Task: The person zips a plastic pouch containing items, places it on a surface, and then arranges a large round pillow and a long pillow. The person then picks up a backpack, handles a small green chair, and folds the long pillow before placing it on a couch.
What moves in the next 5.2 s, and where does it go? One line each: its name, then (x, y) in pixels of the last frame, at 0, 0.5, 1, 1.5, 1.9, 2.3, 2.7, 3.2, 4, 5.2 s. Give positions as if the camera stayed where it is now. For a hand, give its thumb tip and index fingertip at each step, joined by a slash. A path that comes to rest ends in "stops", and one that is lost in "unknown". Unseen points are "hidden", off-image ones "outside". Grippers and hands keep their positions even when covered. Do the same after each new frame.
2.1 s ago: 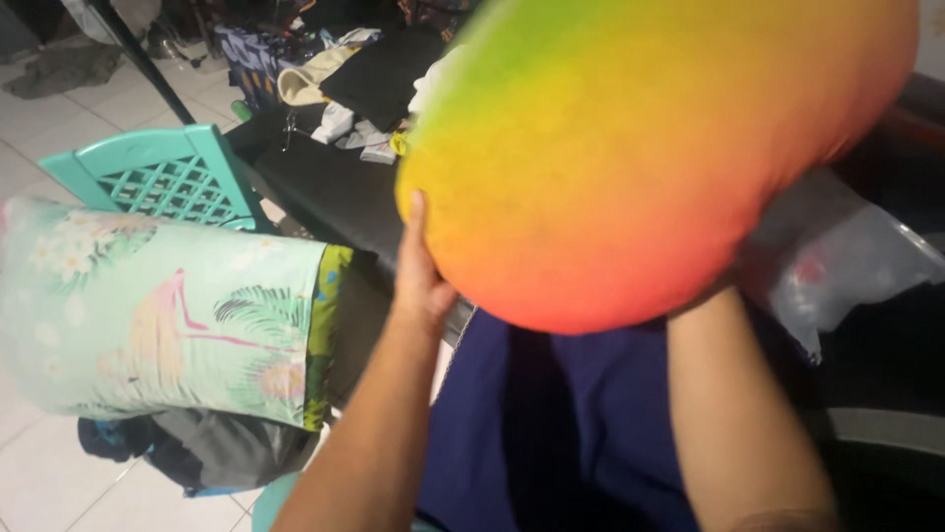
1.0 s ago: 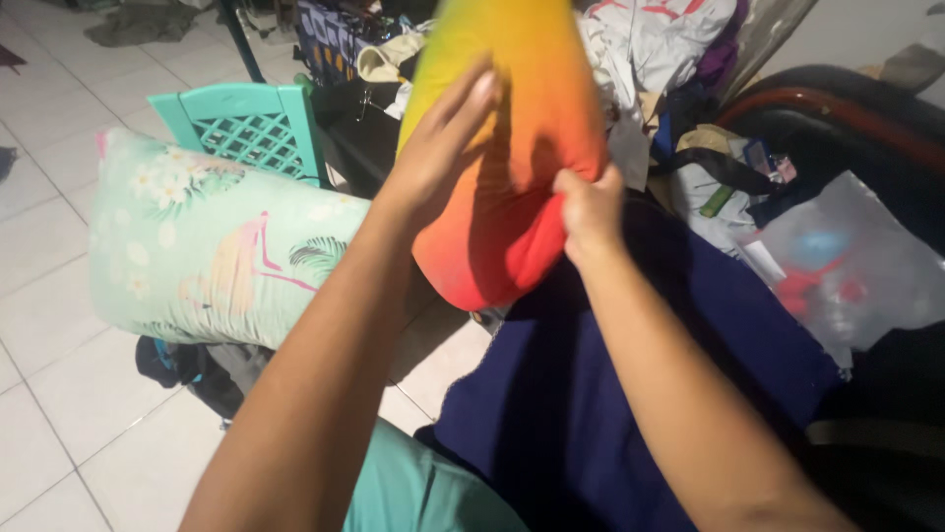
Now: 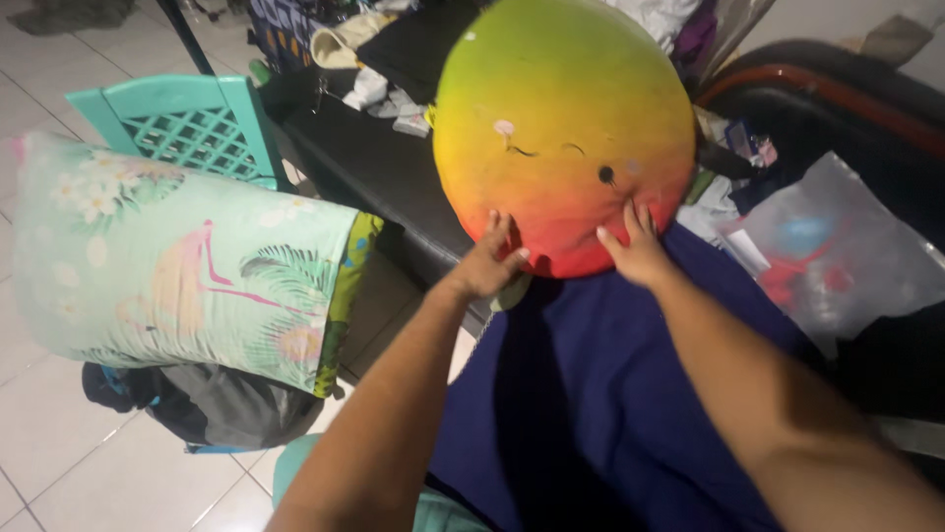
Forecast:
round mango plush pillow: (564, 136) (549, 154) stops
navy blue cloth: (605, 399) (605, 399) (629, 380) (626, 396) (625, 395) (609, 410) (592, 409) (582, 407) (605, 400) (605, 400)
left hand: (526, 252)/(505, 211) (526, 271)/(524, 247) (567, 333)/(550, 283) (563, 336)/(547, 282) (558, 338)/(549, 288) (509, 335)/(498, 303) (448, 319)/(447, 313) (441, 325)/(437, 316) (519, 359)/(485, 319) (530, 355)/(520, 315)
right hand: (600, 232)/(635, 199) (660, 303)/(682, 277) (686, 283)/(704, 263) (730, 320)/(740, 332) (728, 312)/(751, 311) (702, 351)/(728, 336) (676, 342)/(701, 319) (641, 346)/(667, 318) (678, 351)/(693, 318) (670, 347)/(685, 314)

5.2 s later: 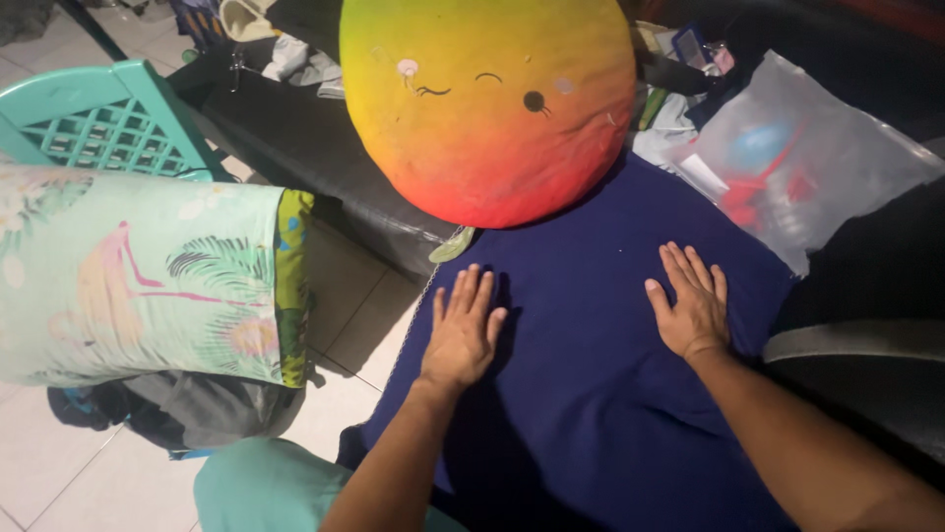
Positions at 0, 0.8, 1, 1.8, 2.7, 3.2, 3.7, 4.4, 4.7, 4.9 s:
round mango plush pillow: (487, 86) (487, 86) (484, 69) (493, 68) stops
long mint flamingo pillow: (133, 278) (133, 278) (133, 278) (133, 278) (133, 278) (133, 278) (133, 278) (133, 278) (151, 271) (170, 262)
left hand: (499, 310)/(484, 270) (500, 260)/(491, 224) (492, 255)/(482, 209) (490, 278)/(476, 236) (509, 319)/(495, 271) (479, 295)/(469, 242) (380, 223)/(341, 165) (308, 292)/(274, 248) (286, 295)/(250, 251) (279, 297)/(241, 257)
right hand: (650, 281)/(664, 244) (646, 287)/(660, 250) (645, 288)/(660, 250) (650, 280)/(666, 244) (694, 276)/(726, 263) (718, 286)/(759, 270) (596, 260)/(629, 213) (282, 228)/(274, 172) (224, 241)/(248, 176) (243, 251)/(260, 196)

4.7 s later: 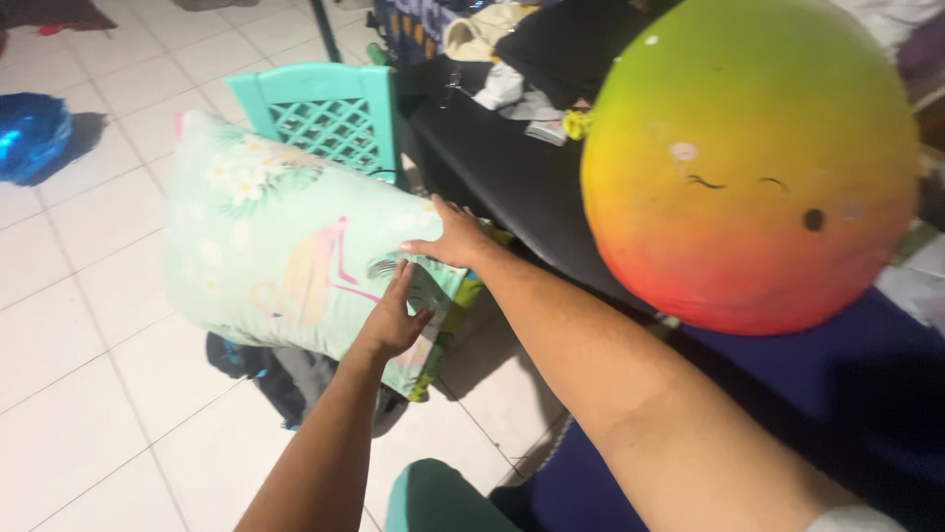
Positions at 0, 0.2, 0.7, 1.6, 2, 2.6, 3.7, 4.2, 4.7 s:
long mint flamingo pillow: (310, 248) (328, 245) (293, 240) (702, 183) (871, 294) (850, 277) (850, 300) (825, 305) (825, 305)
left hand: (430, 314)/(410, 261) (423, 314)/(401, 264) (294, 307)/(295, 310) (517, 275)/(561, 260) (762, 370)/(728, 384) (747, 378)/(789, 279) (728, 338)/(759, 265) (674, 307)/(715, 251) (664, 342)/(712, 287)
right hand: (402, 249)/(435, 190) (408, 260)/(434, 210) (339, 172)/(348, 163) outside unknown

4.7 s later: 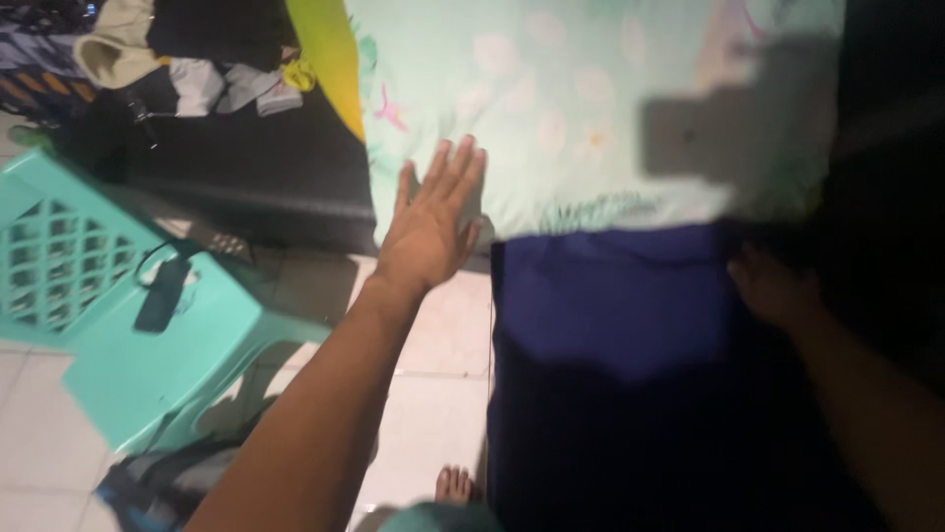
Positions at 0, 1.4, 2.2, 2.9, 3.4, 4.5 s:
black and gray backpack: (170, 485) (170, 485) (170, 485) (170, 485) (207, 507) (240, 456)
left hand: (477, 228)/(473, 155) (368, 498)/(311, 442) (251, 529)/(172, 486) outside outside outside
right hand: (727, 288)/(733, 258) (636, 363)/(667, 319) (531, 366)/(560, 309) (134, 525)/(124, 448) outside/(97, 499) outside/(141, 502)

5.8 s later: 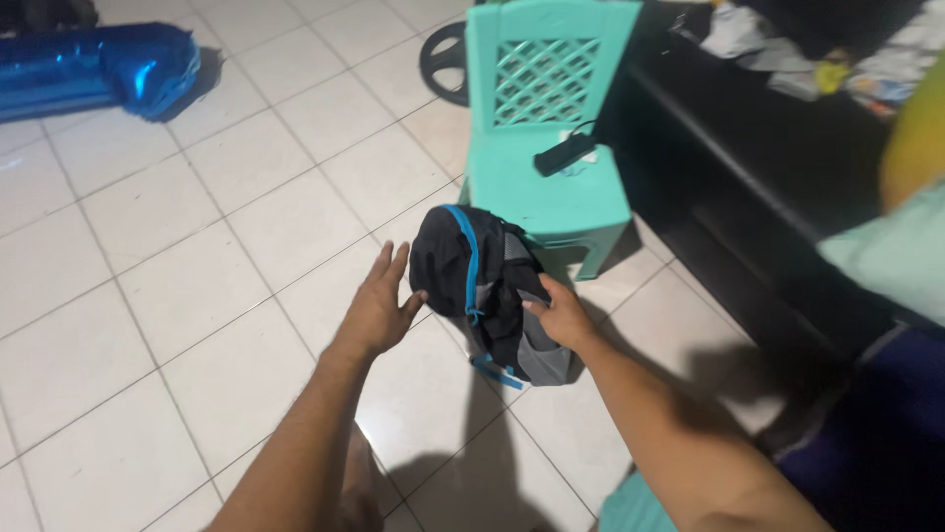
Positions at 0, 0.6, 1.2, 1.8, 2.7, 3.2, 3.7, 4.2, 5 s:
black and gray backpack: (487, 293) (549, 305) (681, 292) (765, 336) outside outside outside outside hidden
small black device with cord: (564, 154) (564, 154) (564, 154) (564, 154) (564, 154) (564, 154) (564, 154) (564, 154) (586, 179)
left hand: (426, 296)/(403, 243) (511, 296)/(413, 254) (624, 211)/(605, 152) (753, 227)/(731, 188) outside outside (924, 388)/outside (643, 336)/(639, 260) (520, 279)/(510, 224)
right hand: (523, 303)/(526, 281) (616, 326)/(611, 299) (770, 336)/(760, 280) (808, 339)/(836, 310) outside outside outside (792, 392)/(829, 350) (558, 222)/(554, 197)

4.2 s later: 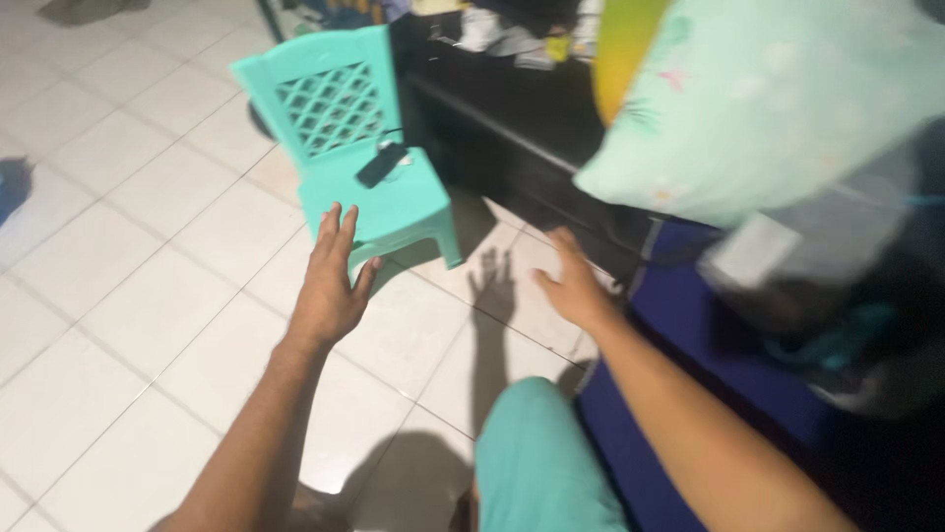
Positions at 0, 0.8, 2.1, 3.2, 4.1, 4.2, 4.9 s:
small green plastic chair: (354, 151) (354, 151) (354, 151) (354, 151) (351, 168) (352, 174) (350, 197)
small black device with cord: (381, 164) (362, 165) (417, 169) hidden hidden hidden hidden
left hand: (379, 263)/(352, 210) (307, 257)/(280, 216) (259, 234)/(235, 195) (284, 251)/(257, 215) (276, 252)/(248, 213) (280, 253)/(252, 213) (351, 318)/(335, 287)
right hand: (536, 273)/(553, 235) (369, 207)/(361, 188) (447, 194)/(448, 175) (384, 199)/(407, 172) (371, 241)/(375, 246) (373, 254)/(376, 259) (431, 287)/(424, 252)

